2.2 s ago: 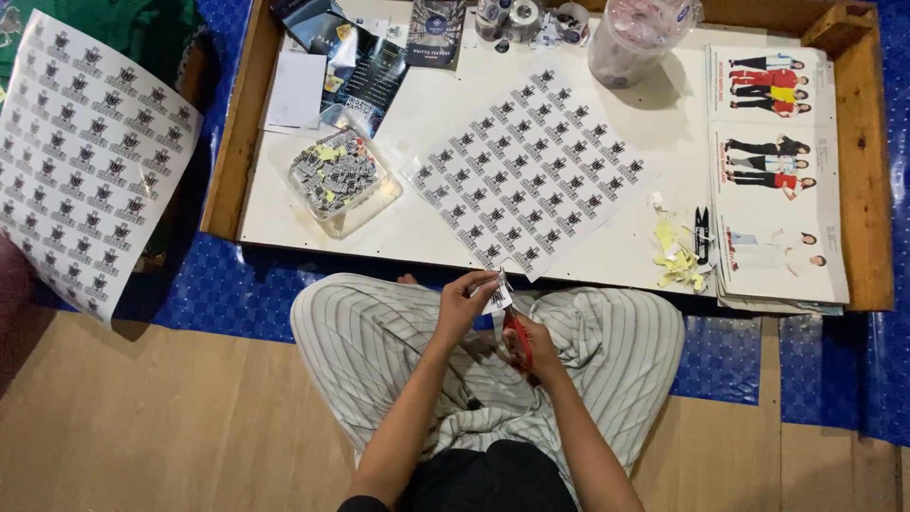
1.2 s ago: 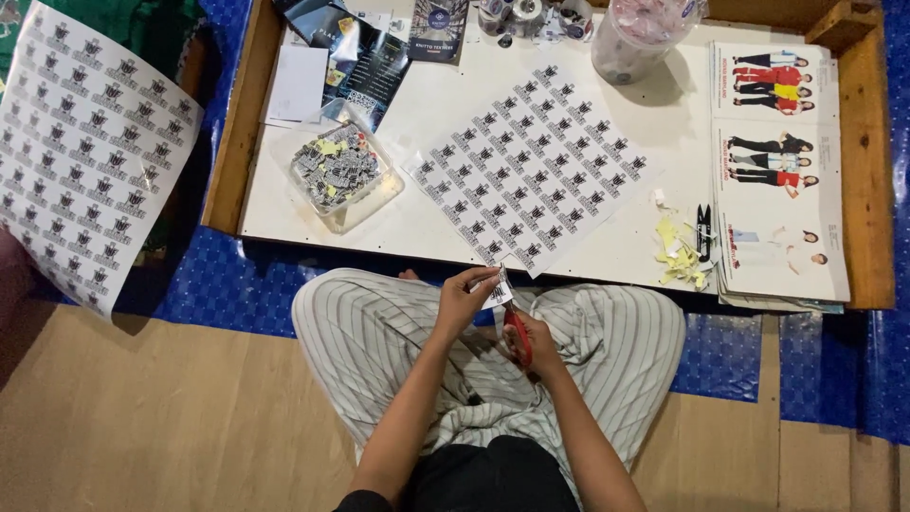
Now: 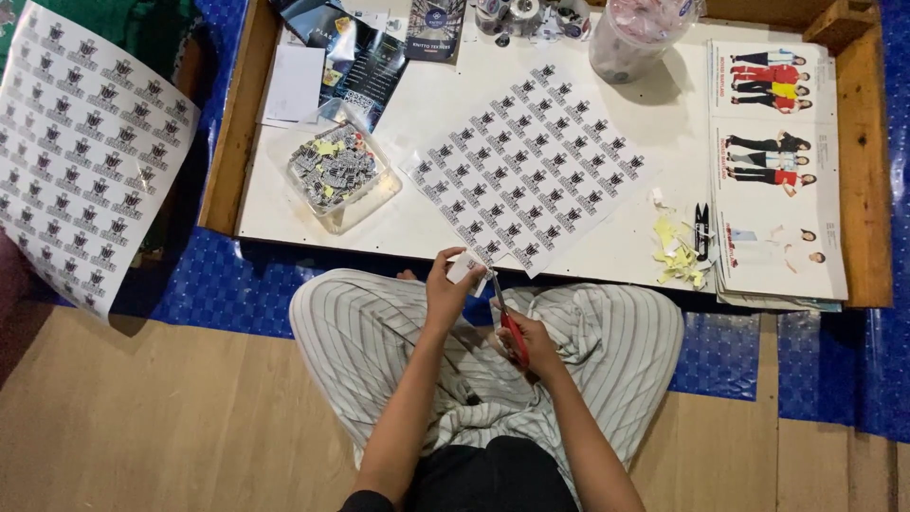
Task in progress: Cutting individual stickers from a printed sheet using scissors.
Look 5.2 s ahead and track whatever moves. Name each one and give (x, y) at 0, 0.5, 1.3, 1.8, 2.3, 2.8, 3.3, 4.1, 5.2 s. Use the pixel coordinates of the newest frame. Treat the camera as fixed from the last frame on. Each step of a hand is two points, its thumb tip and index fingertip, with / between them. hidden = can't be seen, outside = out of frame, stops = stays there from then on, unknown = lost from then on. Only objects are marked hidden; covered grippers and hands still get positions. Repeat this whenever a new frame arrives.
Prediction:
red-handled scissors: (506, 323) (508, 320) (518, 318) (523, 315) (519, 312) (522, 312) (525, 314) (525, 312) (523, 288)
small printed sticker piece: (468, 270) (476, 266) (489, 269) (491, 270) (491, 272) (492, 270) (495, 267) (497, 270) (487, 245)
left hand: (484, 269)/(465, 251) (501, 268)/(470, 254) (513, 268)/(499, 269) (514, 270)/(500, 265) (516, 271)/(502, 263) (516, 270)/(501, 262) (518, 270)/(504, 268) (526, 269)/(510, 265) (504, 250)/(488, 241)
right hand: (493, 328)/(493, 327) (497, 323)/(493, 314) (504, 316)/(506, 333) (512, 317)/(515, 337) (511, 318)/(514, 329) (509, 321)/(514, 330) (509, 321)/(517, 335) (512, 321)/(522, 327) (511, 297)/(509, 289)

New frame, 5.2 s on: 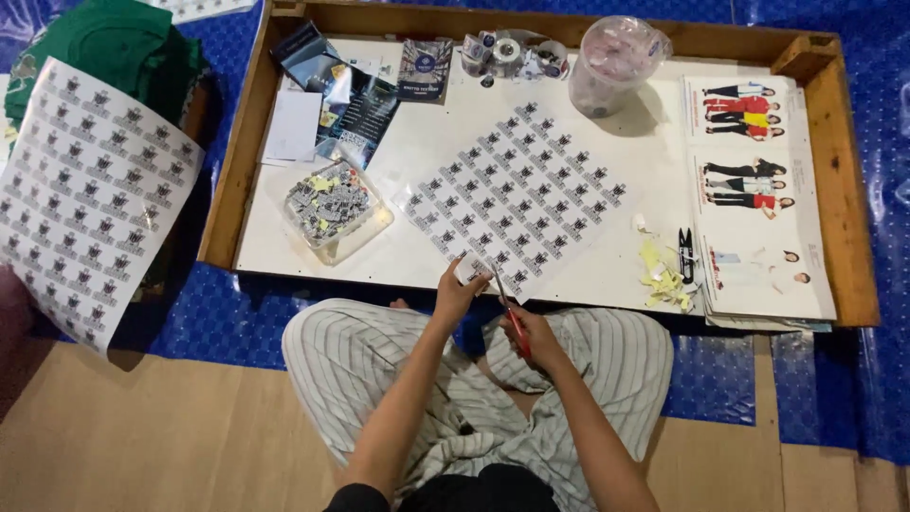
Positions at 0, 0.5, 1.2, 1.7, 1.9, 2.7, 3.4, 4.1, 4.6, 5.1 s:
red-handled scissors: (510, 313) (513, 306) (491, 270) (539, 264) (530, 277) (630, 259) (542, 298) (531, 318) (509, 334) (508, 333)
small printed sticker piece: (473, 272) (474, 275) (453, 269) (456, 270) (456, 271) (455, 272) (491, 294) (484, 292) stops
left hand: (490, 276)/(475, 267) (497, 279)/(479, 275) (465, 269)/(456, 269) (468, 270)/(459, 270) (466, 270)/(458, 271) (466, 271)/(458, 275) (501, 299)/(487, 289) (493, 301)/(469, 283) (489, 298)/(464, 277) (489, 299)/(472, 280)
right hand: (498, 322)/(497, 314) (498, 313)/(503, 318) (495, 287)/(492, 263) (525, 269)/(535, 260) (518, 278)/(520, 256) (613, 249)/(633, 240) (517, 308)/(528, 286) (516, 319)/(514, 307) (493, 339)/(496, 353) (494, 337)/(496, 354)

